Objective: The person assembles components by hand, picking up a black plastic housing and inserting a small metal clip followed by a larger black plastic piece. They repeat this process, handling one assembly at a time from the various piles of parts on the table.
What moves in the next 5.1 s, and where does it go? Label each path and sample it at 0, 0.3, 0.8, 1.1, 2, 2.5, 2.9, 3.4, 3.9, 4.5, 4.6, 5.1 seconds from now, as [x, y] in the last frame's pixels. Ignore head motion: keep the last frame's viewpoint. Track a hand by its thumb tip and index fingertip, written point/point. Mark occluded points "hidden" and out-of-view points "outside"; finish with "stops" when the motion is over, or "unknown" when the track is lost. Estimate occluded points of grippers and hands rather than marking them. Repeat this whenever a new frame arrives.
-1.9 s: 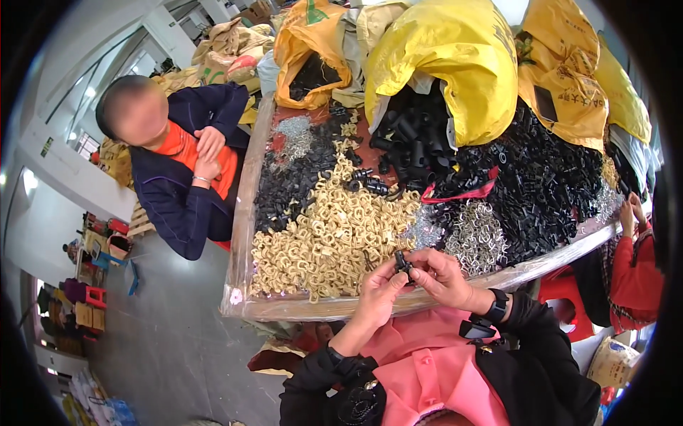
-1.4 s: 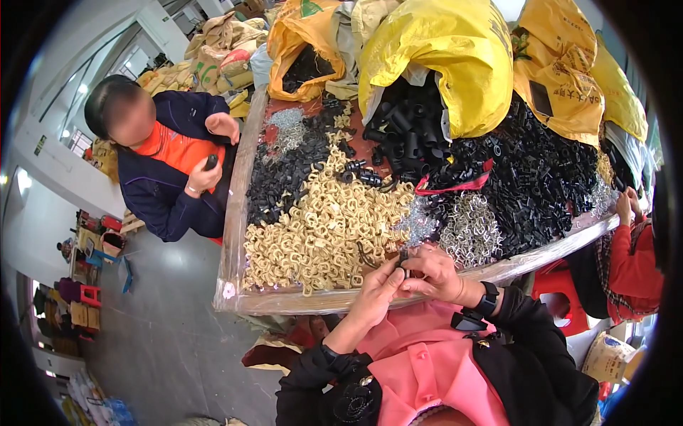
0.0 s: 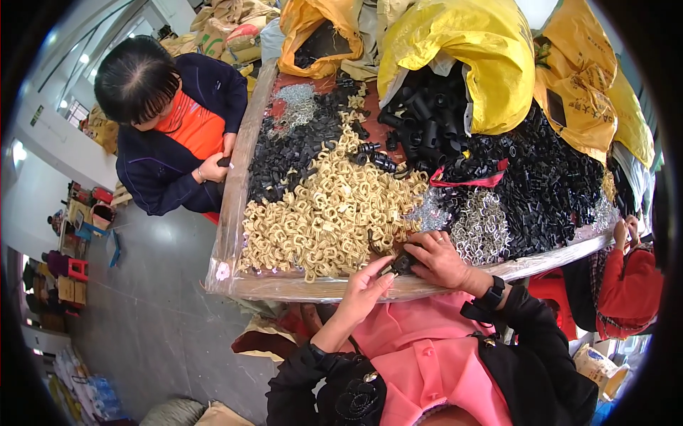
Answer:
black plastic inner core: [386, 271] [384, 268] [389, 262] [386, 257] [412, 271] [413, 270] hidden hidden hidden hidden hidden hidden
black cylindrical handle housing: [403, 261] [407, 256] [441, 231] [449, 229] [438, 271] [437, 272] [436, 258] [450, 277] [445, 282] [451, 300] [449, 289] [438, 268]
left hand: [391, 276]/[393, 259] [384, 272]/[388, 261] [385, 266]/[386, 258] [380, 261]/[382, 253] [417, 276]/[416, 263] [420, 275]/[421, 266] [420, 260]/[421, 252] [436, 264]/[436, 252] [427, 243]/[425, 226] [451, 257]/[468, 234] [444, 246]/[462, 228] [425, 219]/[450, 218]
right hand: [419, 266]/[410, 246] [422, 263]/[409, 242] [452, 228]/[441, 215] [452, 213]/[433, 219] [431, 244]/[415, 257] [430, 242]/[415, 252] [436, 220]/[417, 235] [466, 301]/[430, 253] [467, 305]/[424, 254] [473, 299]/[426, 266] [469, 283]/[423, 262] [458, 265]/[417, 258]

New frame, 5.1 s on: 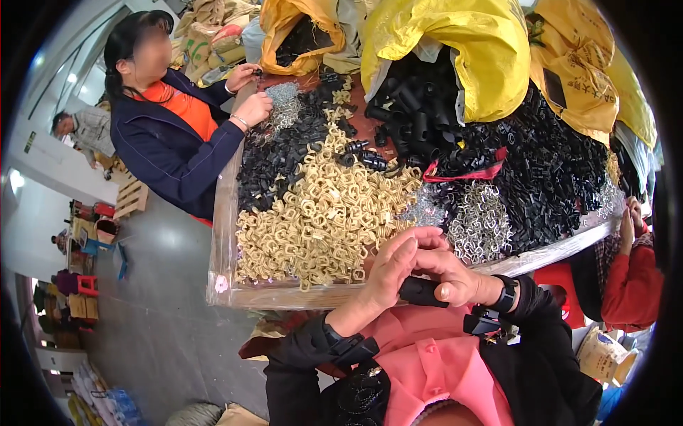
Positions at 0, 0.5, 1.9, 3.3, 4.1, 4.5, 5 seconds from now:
black cylindrical handle housing: [423, 292] [445, 284] [468, 260] hidden hidden hidden hidden
black plastic inner core: [372, 162] [372, 162] [372, 162] [372, 162] [372, 162] [380, 147] [375, 172]
left hand: [405, 242]/[438, 231] [439, 243]/[458, 229] [476, 266]/[479, 245] [415, 261]/[414, 243] [397, 238]/[395, 226] [384, 160]/[385, 152] [376, 181]/[376, 166]
right hand: [441, 294]/[401, 279] [460, 296]/[426, 273] [449, 277]/[465, 220] [530, 315]/[532, 300] [470, 234]/[472, 232] [474, 236]/[477, 234] [456, 241]/[458, 235]

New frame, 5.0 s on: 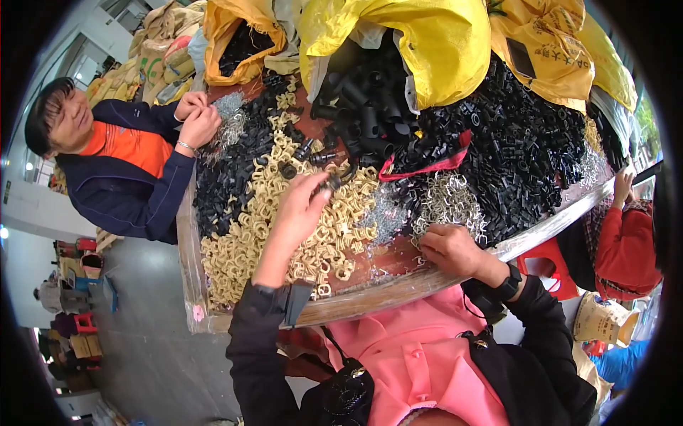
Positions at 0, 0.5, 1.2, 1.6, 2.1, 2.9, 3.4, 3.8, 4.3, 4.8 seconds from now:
black plastic inner core: [326, 186] [374, 352] [379, 346] [379, 339] [384, 270] [379, 263] [388, 266] [392, 267] [392, 269] [388, 274]
left hand: [326, 198]/[325, 181] [371, 370]/[385, 361] [382, 350]/[388, 345] [381, 335]/[388, 327] [382, 276]/[385, 254] [373, 269]/[376, 247] [381, 277]/[388, 254] [385, 276]/[390, 260] [385, 278]/[391, 265] [377, 285]/[386, 271]
right hand: [426, 251]/[427, 245] [365, 266]/[363, 259] [370, 256]/[370, 250] [384, 259]/[386, 254] [408, 289]/[408, 281] [400, 279]/[400, 271] [401, 282]/[402, 274] [402, 279]/[407, 273] [401, 282]/[405, 276] [445, 225]/[449, 224]

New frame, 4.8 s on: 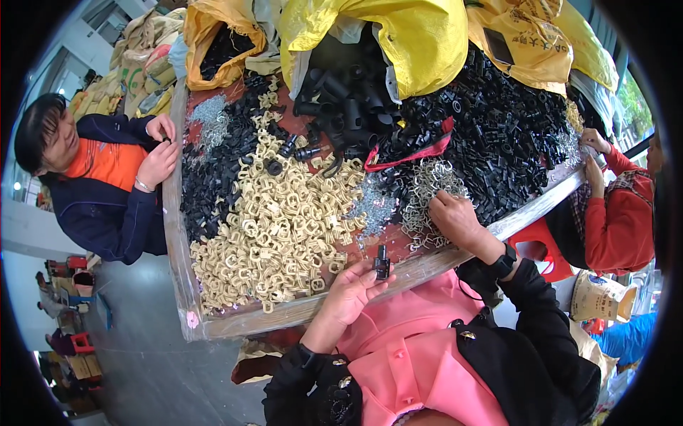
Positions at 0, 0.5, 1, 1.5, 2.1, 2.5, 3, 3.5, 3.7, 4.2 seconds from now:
black plastic inner core: [382, 264] [387, 258] [393, 253] [394, 259] [393, 261] [390, 258] [396, 265] [387, 262] [386, 260] [396, 260]
small metal clip: hidden [436, 214] [430, 223] [404, 250] [411, 249] [401, 249] hidden hidden hidden hidden
left hand: [373, 274]/[381, 260] [378, 269]/[383, 255] [384, 264]/[389, 250] [386, 271]/[392, 253] [383, 276]/[389, 255] [382, 273]/[385, 252] [387, 273]/[393, 257] [379, 269]/[387, 253] [379, 269]/[386, 252] [394, 278]/[393, 252]
right hand: [436, 211]/[439, 209] [433, 206]/[435, 214] [433, 218]/[434, 225] [407, 253]/[408, 254] [412, 252]/[416, 250] [407, 263]/[405, 255] [403, 289]/[396, 268] [406, 289]/[391, 264] [407, 287]/[391, 266] [412, 260]/[411, 256]

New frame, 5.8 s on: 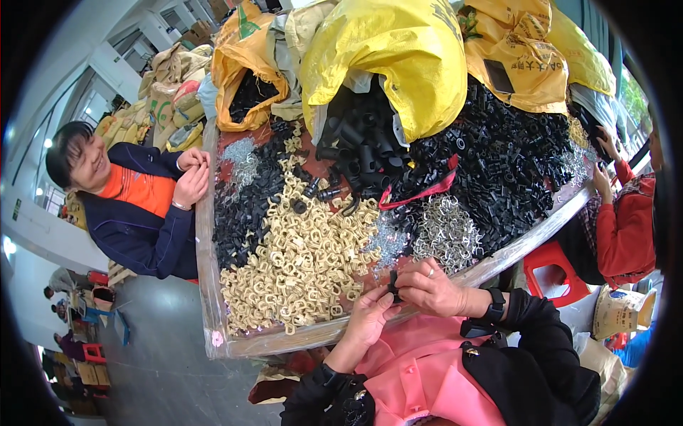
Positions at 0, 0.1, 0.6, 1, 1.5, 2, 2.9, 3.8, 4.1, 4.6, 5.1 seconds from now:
black plastic inner core: [394, 285] [394, 282] [366, 281] [352, 282] [382, 273] [389, 272] [391, 275] [376, 279] [378, 282] [387, 276] [388, 269]
beige plastic ring clip: hidden hidden hidden [361, 253] [391, 273] [394, 277] [392, 277] [377, 283] [379, 286] [387, 280] [390, 275]
small black plastic button: hidden hidden hidden hidden hidden hidden hidden hidden [426, 228] [407, 257] [393, 258]
left hand: [387, 296]/[392, 285] [387, 293]/[392, 283] [361, 290]/[366, 281] [345, 292]/[350, 282] [375, 282]/[382, 273] [382, 283]/[387, 272] [382, 283]/[387, 277] [372, 287]/[377, 280] [374, 291]/[378, 284] [382, 283]/[386, 277] [386, 278]/[385, 270]
right hand: [409, 299]/[404, 291] [407, 297]/[404, 287] [390, 266]/[390, 257] [370, 255]/[373, 248] [392, 267]/[395, 274] [398, 270]/[398, 272] [392, 273]/[395, 272] [418, 233]/[418, 228] [426, 232]/[428, 228] [414, 250]/[409, 250] [401, 265]/[398, 264]

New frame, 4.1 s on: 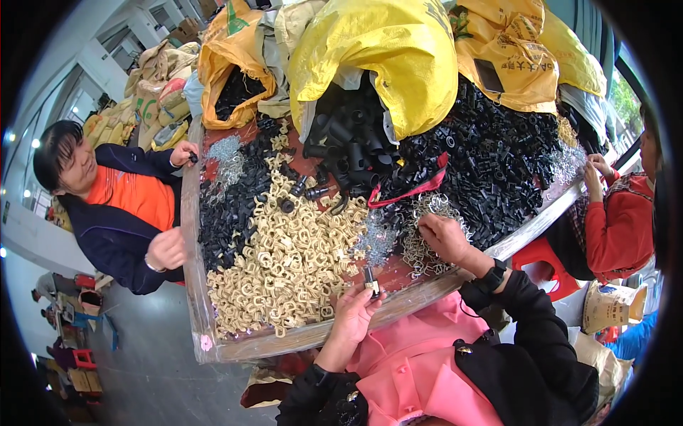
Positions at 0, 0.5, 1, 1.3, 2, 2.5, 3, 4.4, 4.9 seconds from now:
black plastic inner core: [371, 282] [380, 276] [381, 269] [380, 268] [389, 275] [372, 278] [366, 282] hidden hidden
beige plastic ring clip: [372, 286] [380, 280] [383, 275] [383, 274] [376, 280] [371, 284] [363, 287] hidden hidden
small black plastic button: [419, 227] [401, 256] [387, 258] [383, 264] hidden hidden hidden hidden hidden
black cylindrical handle housing: hidden hidden hidden hidden [381, 180] [359, 176] [422, 192] [405, 282] [404, 275]
left hand: [367, 291]/[371, 284] [375, 283]/[379, 277] [380, 278]/[378, 270] [379, 279]/[379, 271] [381, 285]/[387, 275] [364, 284]/[372, 274] [357, 288]/[363, 276] [387, 278]/[385, 261] [402, 286]/[395, 257]
right hand: [420, 230]/[421, 226] [408, 249]/[402, 250] [395, 265]/[392, 263] [391, 275]/[388, 266] [389, 292]/[388, 276] [366, 182]/[366, 165] [422, 193]/[417, 177] [410, 304]/[380, 265] [411, 306]/[377, 257]

